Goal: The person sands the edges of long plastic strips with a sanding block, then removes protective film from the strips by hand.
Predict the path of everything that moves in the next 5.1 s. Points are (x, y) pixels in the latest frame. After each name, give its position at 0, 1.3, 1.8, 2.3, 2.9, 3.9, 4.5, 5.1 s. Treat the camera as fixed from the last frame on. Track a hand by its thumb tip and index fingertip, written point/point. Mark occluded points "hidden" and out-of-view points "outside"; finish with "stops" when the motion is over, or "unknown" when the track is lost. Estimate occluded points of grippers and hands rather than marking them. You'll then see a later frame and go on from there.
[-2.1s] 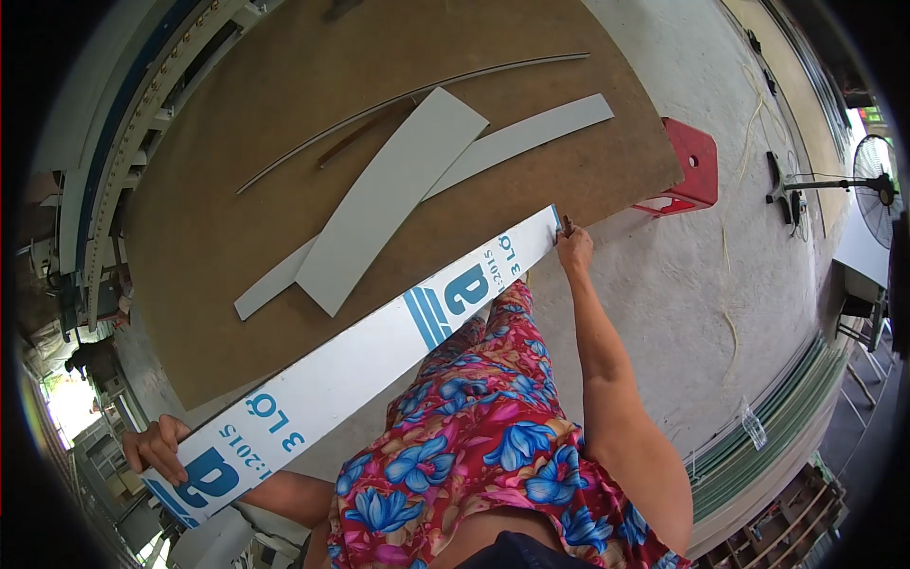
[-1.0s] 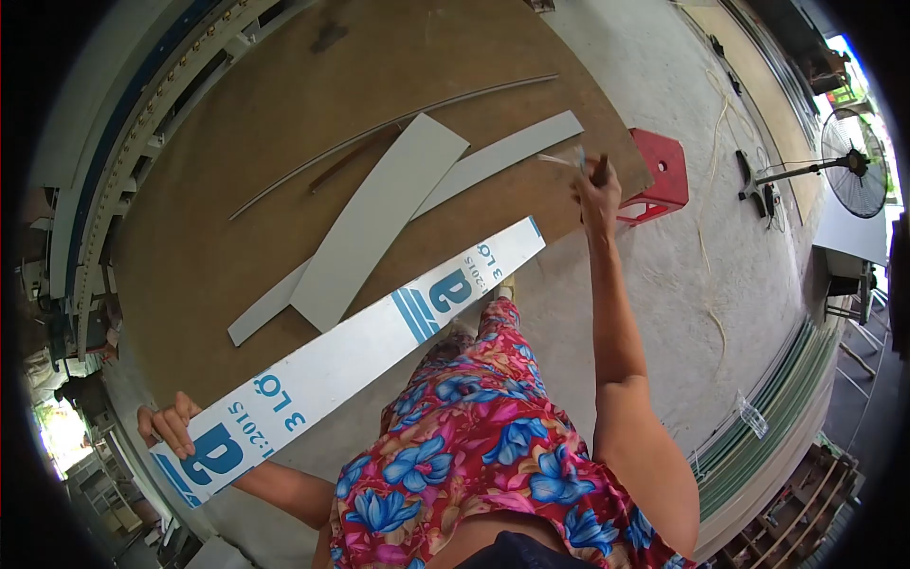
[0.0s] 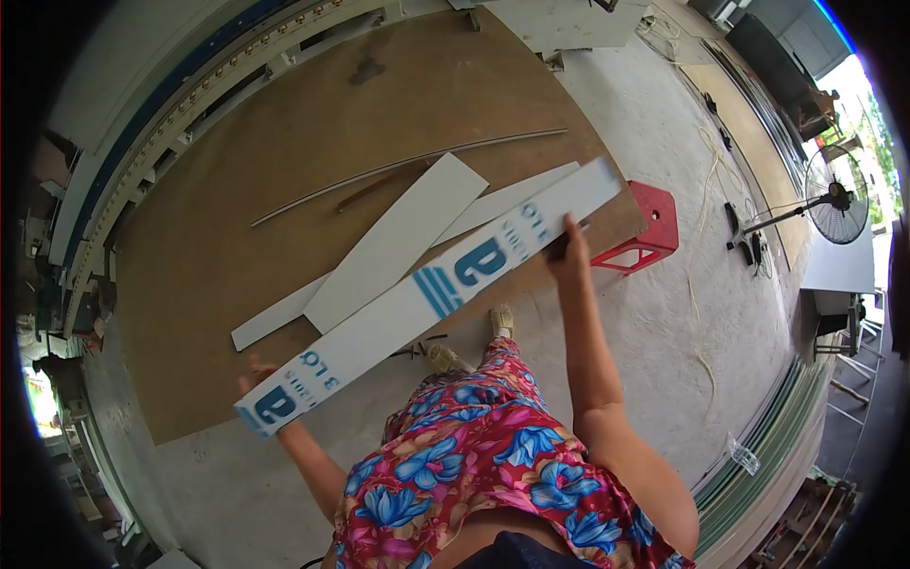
long white plastic strip: (419, 302) (333, 248) (320, 255) (295, 232) (241, 322) (243, 319) (345, 228) (188, 306)
reddish sanding block: (557, 249) (427, 65) (472, 165) (317, 196) (317, 196) (317, 196) hidden hidden
clear protective film with blue print: (419, 302) (333, 248) (320, 255) (295, 232) (241, 322) (243, 319) (345, 228) (188, 306)
right hand: (567, 215)/(557, 209) (393, 86)/(393, 97) (456, 178)/(463, 184) (475, 190)/(476, 195) (447, 235)/(450, 243) (370, 351)/(330, 259) (461, 246)/(450, 166) (417, 224)/(388, 150)

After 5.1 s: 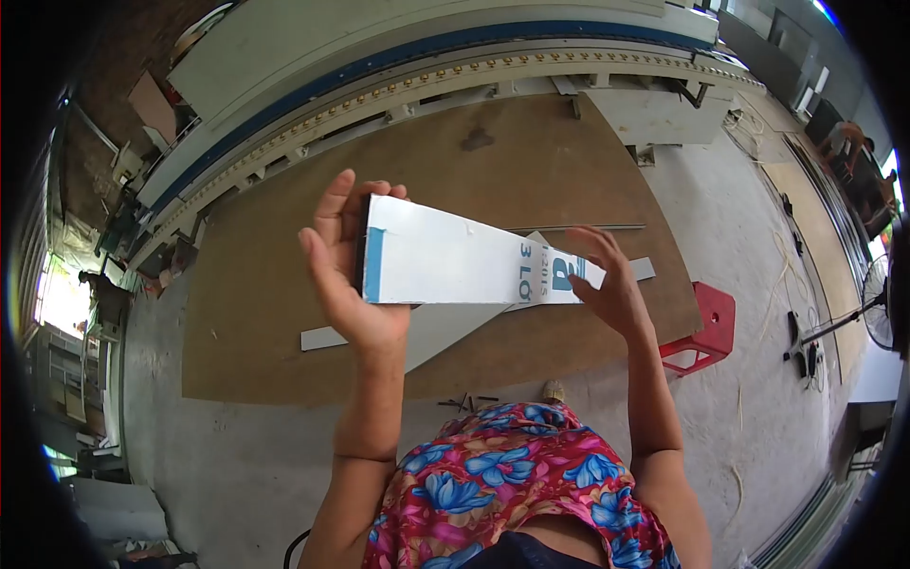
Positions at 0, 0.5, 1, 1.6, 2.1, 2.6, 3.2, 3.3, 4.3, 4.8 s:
long white plastic strip: (519, 270) (593, 290) (597, 293) (600, 294) (589, 293) (560, 302) (610, 311) (612, 308) (615, 297) (553, 275)
clear protective film with blue print: (519, 270) (593, 290) (597, 293) (600, 294) (589, 293) (563, 299) (613, 314) (615, 311) (614, 297) (481, 296)
left hand: (297, 236)/(352, 176) (330, 247)/(386, 181) (333, 245)/(394, 171) (327, 240)/(389, 167) (333, 239)/(406, 162) (324, 237)/(403, 160) (336, 221)/(423, 143) (336, 219)/(424, 141) (339, 217)/(431, 127) (325, 230)/(419, 131)
right hand: (577, 280)/(572, 233) (427, 326)/(444, 240) (435, 276)/(448, 256) (434, 256)/(450, 247) (453, 257)/(460, 241) (453, 271)/(458, 264) (460, 266)/(476, 265) (461, 266)/(478, 265) (466, 302)/(464, 290) (501, 319)/(483, 317)

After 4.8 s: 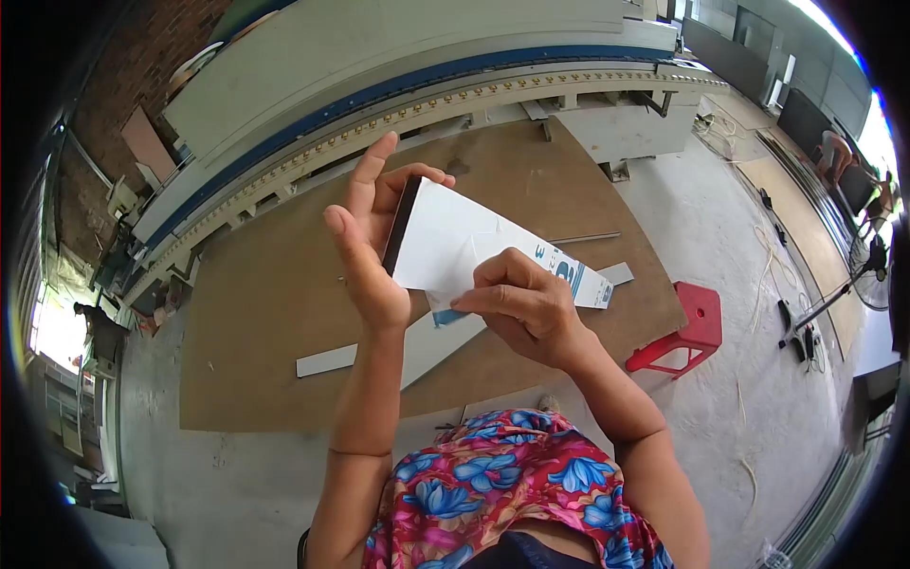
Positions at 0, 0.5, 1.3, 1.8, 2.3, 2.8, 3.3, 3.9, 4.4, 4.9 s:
long white plastic strip: (519, 249) (588, 247) (606, 213) (573, 180) (636, 162) (645, 205) (631, 209) (634, 196) (621, 184) (609, 186)
clear protective film with blue print: (458, 284) (580, 264) (575, 261) (521, 239) (636, 192) (634, 235) (606, 240) (636, 219) (609, 246) (600, 292)
left hand: (315, 213)/(394, 137) (361, 142)/(426, 92) (448, 44)/(506, 34) (427, 28)/(482, 23) (539, 2)/(584, 19) (548, 27)/(592, 31) (507, 37)/(556, 32) (529, 22)/(567, 23) (507, 11)/(552, 17) outside/(533, 7)
right hand: (480, 307)/(461, 302) (565, 311)/(559, 305) (614, 320)/(611, 316) (658, 412)/(658, 415) (623, 189)/(645, 179) (625, 161)/(628, 164) (631, 240)/(628, 251) (669, 194)/(664, 200) (609, 264)/(623, 255) (624, 328)/(627, 336)

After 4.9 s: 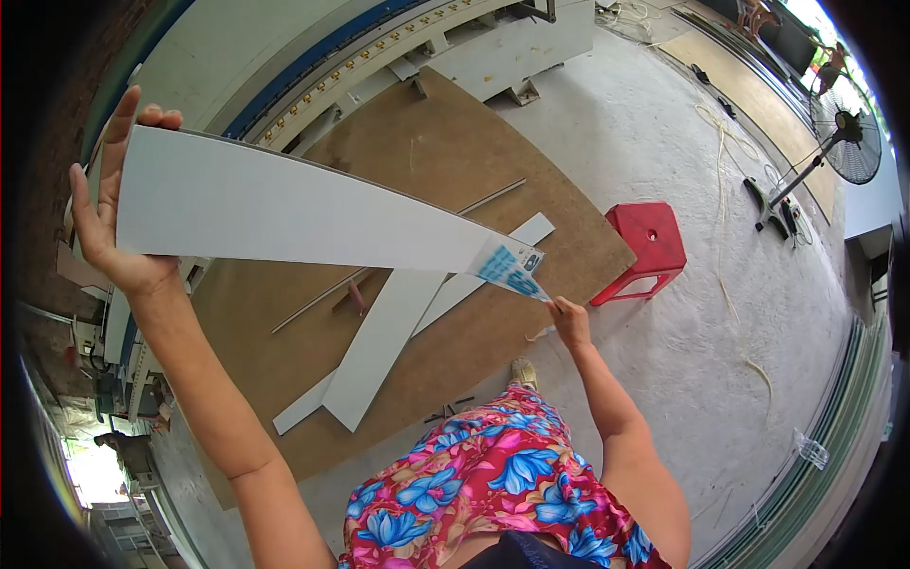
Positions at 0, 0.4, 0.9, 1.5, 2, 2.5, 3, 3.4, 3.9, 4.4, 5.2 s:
long white plastic strip: (384, 228) (381, 212) (376, 190) (366, 188) (283, 245) (238, 300) (293, 251) (283, 263) (352, 303) (380, 343) (440, 337)
clear protective film with blue print: (509, 270) (563, 307) (556, 217) (514, 280) (494, 287) (516, 315) (646, 454) (698, 397) (634, 341) (649, 359) (508, 348)
left hand: (82, 179)/(142, 98) (88, 152)/(156, 77) (166, 131)/(204, 75) (347, 187)/(355, 145) unknown
right hand: (549, 303)/(557, 310) (614, 352)/(618, 358) (613, 197)/(596, 192) (538, 306)/(538, 291) (532, 301)/(540, 305) (593, 328)/(600, 331) (693, 465)/(691, 473) (705, 388)/(702, 392) (646, 323)/(637, 316) (656, 341)/(648, 337) (519, 336)/(520, 334)

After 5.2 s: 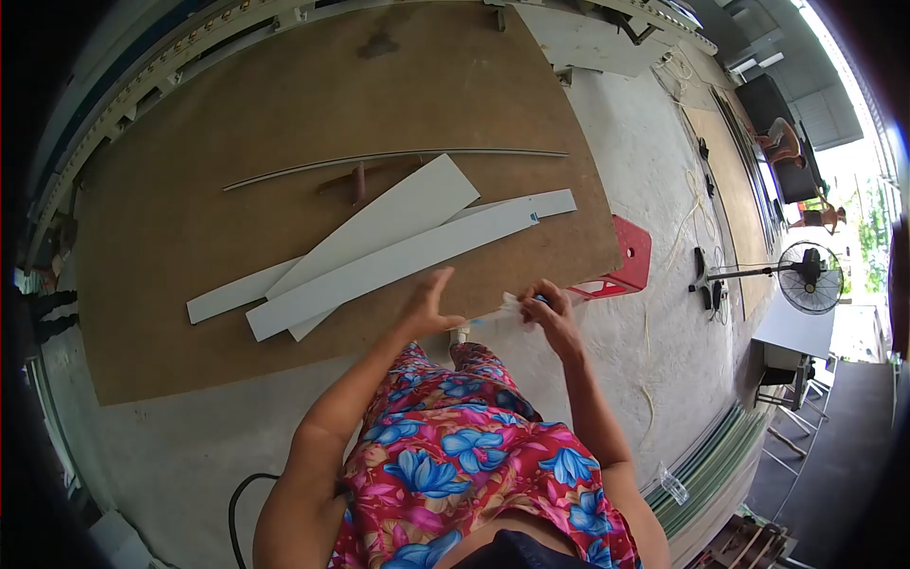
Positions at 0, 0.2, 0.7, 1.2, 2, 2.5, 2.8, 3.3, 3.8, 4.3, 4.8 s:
long white plastic strip: (395, 262) (395, 262) (395, 262) (395, 262) (395, 262) (395, 262) (395, 262) (395, 262) (395, 262) (399, 265) (407, 298)
clear protective film with blue print: (512, 306) (504, 284) (447, 263) (520, 249) (510, 305) (516, 414) (506, 413) hidden hidden hidden hidden
left hand: (455, 311)/(445, 278) (483, 304)/(485, 294) (451, 264)/(453, 258) (519, 267)/(515, 231) (504, 293)/(501, 301) (492, 358)/(488, 376) (484, 371)/(478, 387) (468, 376)/(465, 384) (409, 339)/(403, 332) (361, 302)/(359, 262) (373, 302)/(392, 322)
right hand: (530, 298)/(528, 297) (534, 277)/(531, 272) (473, 300)/(487, 267) (529, 235)/(516, 233) (511, 307)/(510, 294) (525, 410)/(517, 409) (509, 407)/(515, 409) (492, 365)/(486, 361) (511, 385)/(505, 384) (453, 311)/(447, 311) (449, 279)/(433, 280)

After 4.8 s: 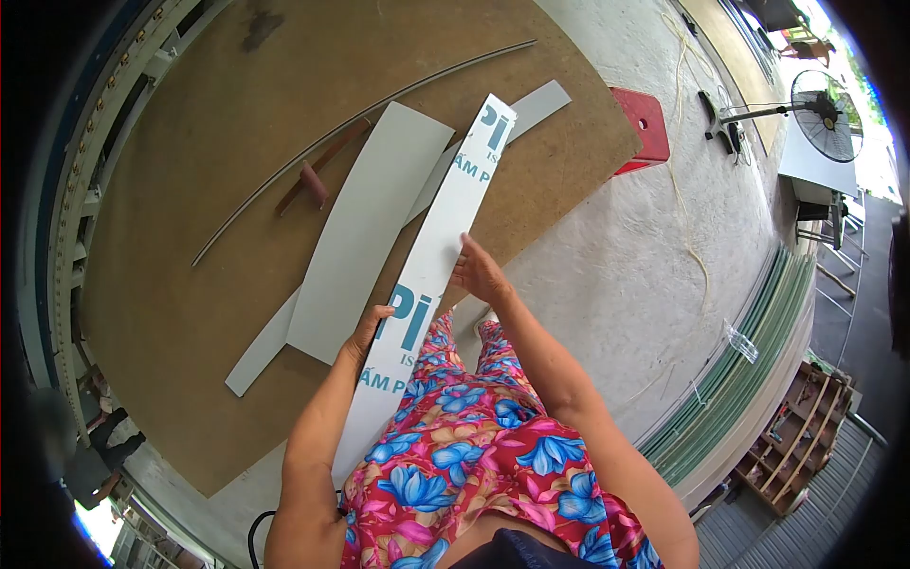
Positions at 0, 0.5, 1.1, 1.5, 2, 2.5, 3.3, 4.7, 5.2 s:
long white plastic strip: (427, 273) (466, 257) (472, 226) (467, 246) (468, 256) (464, 260) (461, 256) (461, 248) (493, 226)
left hand: (392, 305)/(422, 310) (337, 301)/(339, 300) (312, 328)/(332, 293) (312, 348)/(328, 301) (261, 344)/(325, 314) (255, 346)/(326, 315) (254, 340)/(323, 307) (255, 331)/(324, 302) (334, 351)/(336, 296)
right hand: (463, 237)/(446, 241) (518, 211)/(507, 211) (543, 175)/(534, 177) (541, 210)/(551, 202) (364, 414)/(365, 394) (341, 400)/(348, 385) (338, 390)/(343, 372) (346, 383)/(343, 378) (409, 307)/(424, 271)

